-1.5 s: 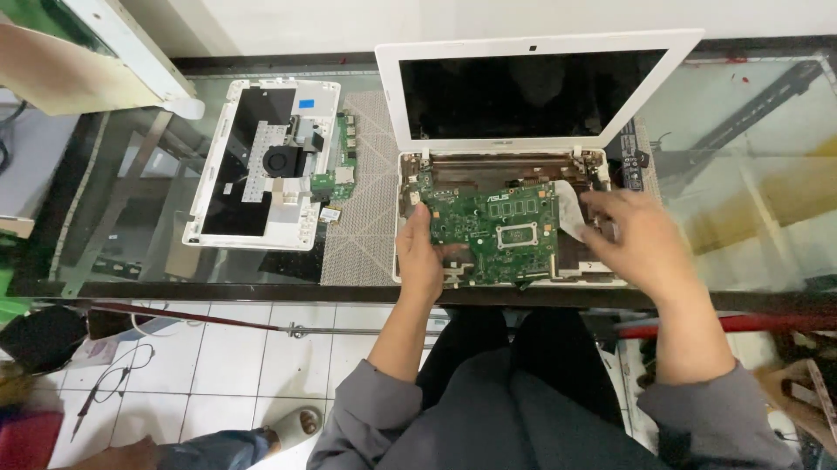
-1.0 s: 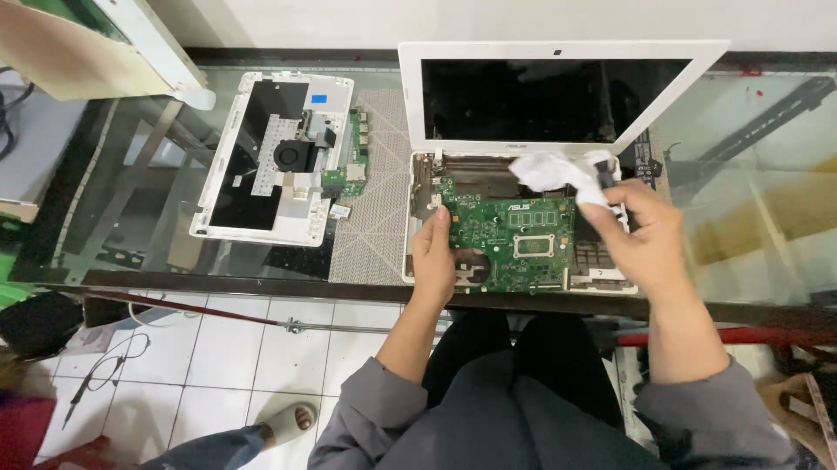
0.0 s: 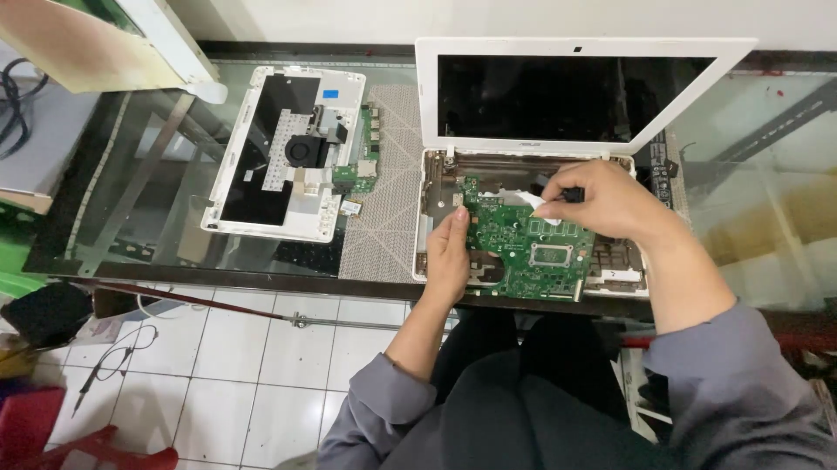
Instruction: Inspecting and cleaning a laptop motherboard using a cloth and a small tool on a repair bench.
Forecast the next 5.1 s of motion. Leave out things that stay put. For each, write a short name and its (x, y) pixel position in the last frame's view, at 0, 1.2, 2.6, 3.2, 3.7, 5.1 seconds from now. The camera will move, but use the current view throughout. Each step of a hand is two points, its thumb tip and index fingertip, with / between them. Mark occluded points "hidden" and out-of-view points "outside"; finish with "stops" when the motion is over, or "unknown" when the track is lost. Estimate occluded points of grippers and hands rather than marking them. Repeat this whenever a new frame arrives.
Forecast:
crumpled white cloth: (534, 204) (531, 208) (491, 196) (513, 185) (535, 195) (512, 198)
small black tool: (572, 195) (561, 197) (499, 180) (557, 205) (568, 207) hidden
right hand: (540, 208)/(544, 214) (534, 217)/(537, 216) (487, 204)/(491, 201) (521, 204)/(533, 210) (535, 208)/(547, 218) (514, 207)/(525, 212)

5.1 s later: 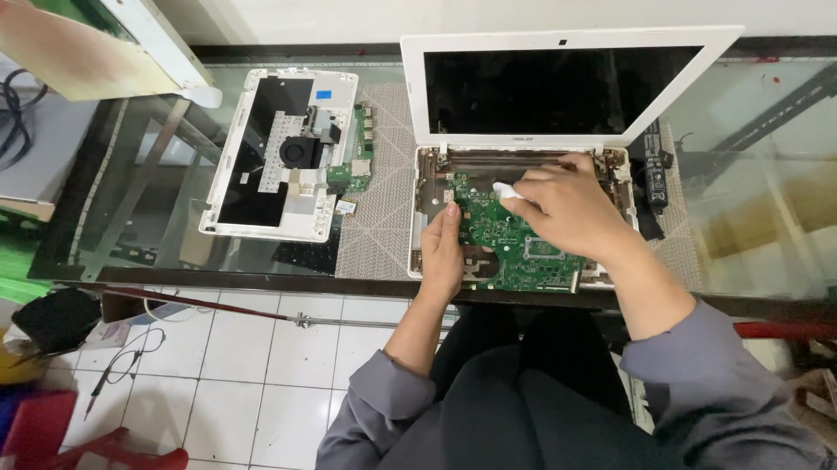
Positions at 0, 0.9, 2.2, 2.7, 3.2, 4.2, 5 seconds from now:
crumpled white cloth: (506, 192) (533, 206) (561, 179) (577, 210) (564, 212) (556, 222) (554, 230)
small black tool: hidden hidden (555, 207) (563, 234) (549, 243) (542, 255) (553, 257)
left hand: (452, 207)/(472, 217) (445, 212)/(461, 221) (448, 201)/(470, 212) (443, 204)/(465, 211) (447, 204)/(468, 212) (455, 203)/(474, 207) (447, 206)/(458, 204)
right hand: (508, 201)/(520, 206) (531, 204)/(535, 209) (538, 225)/(542, 222) (549, 252)/(543, 240) (548, 259)/(528, 243) (552, 265)/(526, 255) (552, 270)/(534, 263)

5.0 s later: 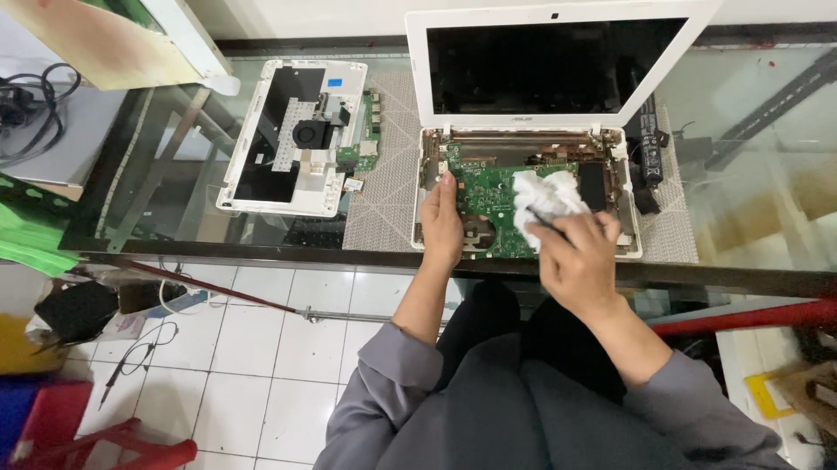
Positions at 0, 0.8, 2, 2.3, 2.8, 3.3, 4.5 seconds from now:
crumpled white cloth: (548, 197) (584, 189) (574, 171) (594, 176) (583, 174) (580, 171) (570, 174)
small black tool: (547, 223) (540, 218) (547, 201) (612, 178) (572, 193) (563, 193) (550, 199)
right hand: (546, 235)/(529, 229) (547, 230)/(521, 215) (538, 215)/(532, 210) (592, 199)/(585, 189) (555, 208)/(550, 204) (547, 206)/(542, 205) (538, 214)/(529, 209)

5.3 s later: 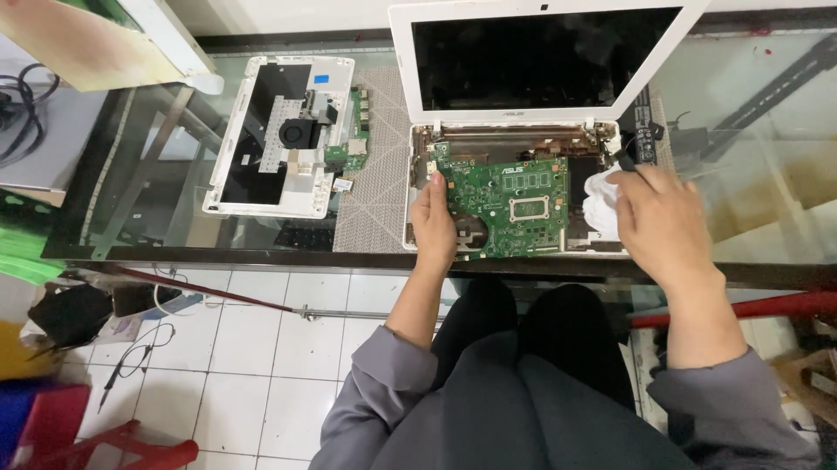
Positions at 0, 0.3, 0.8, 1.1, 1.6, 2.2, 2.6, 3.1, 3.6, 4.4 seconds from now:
crumpled white cloth: (602, 205) (586, 216) (586, 199) stops
small black tool: (625, 162) (615, 196) (590, 202) (606, 200) hidden hidden hidden hidden hidden hidden
blue-handled screwdriver: hidden hidden hidden hidden hidden (582, 162) (569, 216) (575, 240) (561, 247) (555, 259)
left hand: (436, 176)/(438, 209) (438, 175)/(438, 208) (435, 184)/(450, 183) (423, 185)/(442, 187) (425, 182)/(444, 186) (431, 184)/(444, 181) (434, 184)/(447, 182) (435, 179)/(452, 184) (429, 187)/(443, 187) (428, 193)/(442, 193)
right hand: (628, 197)/(611, 184) (603, 199)/(596, 181) (593, 194)/(589, 191) (590, 208)/(612, 188) (573, 174)/(570, 163) (581, 172)/(589, 138) (551, 222)/(543, 210) (547, 231)/(550, 223) (533, 236)/(531, 231) (527, 245)/(532, 241)

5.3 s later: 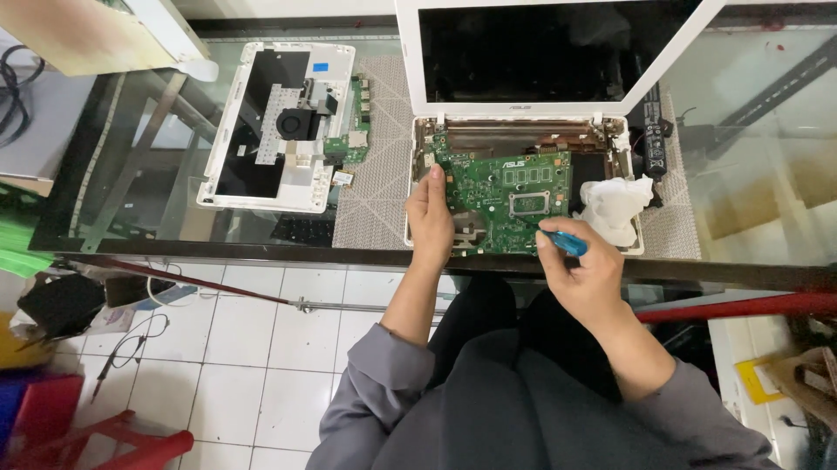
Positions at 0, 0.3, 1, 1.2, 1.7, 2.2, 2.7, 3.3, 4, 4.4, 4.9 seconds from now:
green ASUS motherboard: (507, 202) (514, 180) stops
blue-handled screwdriver: (564, 240) (584, 228) (569, 208) (566, 209) (573, 194) (579, 206) (572, 207) (565, 210) (580, 198) (523, 217) (520, 228)
left hand: (436, 177)/(452, 180) (443, 155)/(458, 156) (445, 155)/(460, 155) (445, 155)/(460, 155) (446, 155)/(461, 157) (447, 154)/(462, 159) (446, 156)/(462, 159) (445, 155)/(464, 165) (443, 156)/(460, 159) stops
right hand: (541, 232)/(541, 227) (560, 216)/(560, 210) (547, 201)/(549, 194) (545, 201)/(547, 194) (536, 185)/(552, 183) (560, 196)/(562, 180) (550, 199)/(548, 192) (538, 193)/(538, 190) (562, 188)/(547, 168) (540, 217)/(516, 190) (543, 225)/(514, 194)

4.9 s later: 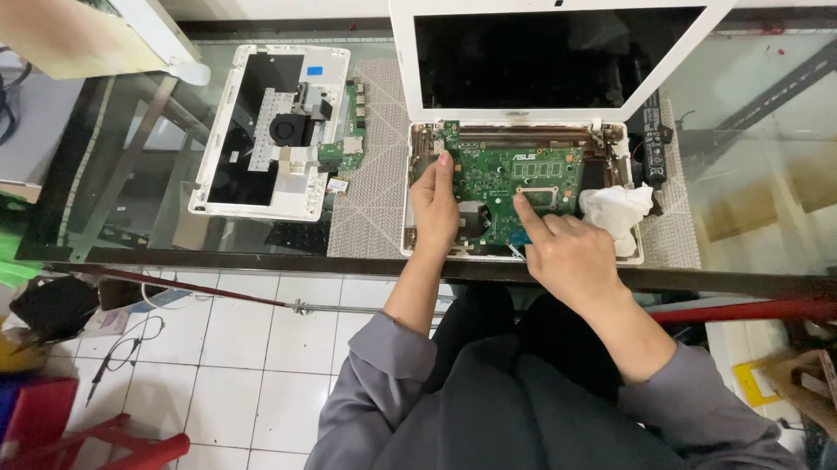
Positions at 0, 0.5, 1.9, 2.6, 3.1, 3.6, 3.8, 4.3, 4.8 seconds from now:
blue-handled screwdriver: (519, 239) (550, 227) (524, 248) (521, 246) (534, 214) (528, 202) (525, 206) (579, 151) hidden
right hand: (543, 235)/(514, 204) (569, 232)/(553, 192) (545, 244)/(516, 217) (542, 245)/(514, 215) (548, 219)/(538, 165) (539, 217)/(534, 163) (539, 218)/(527, 167) (583, 168)/(584, 139) (587, 177)/(586, 182)

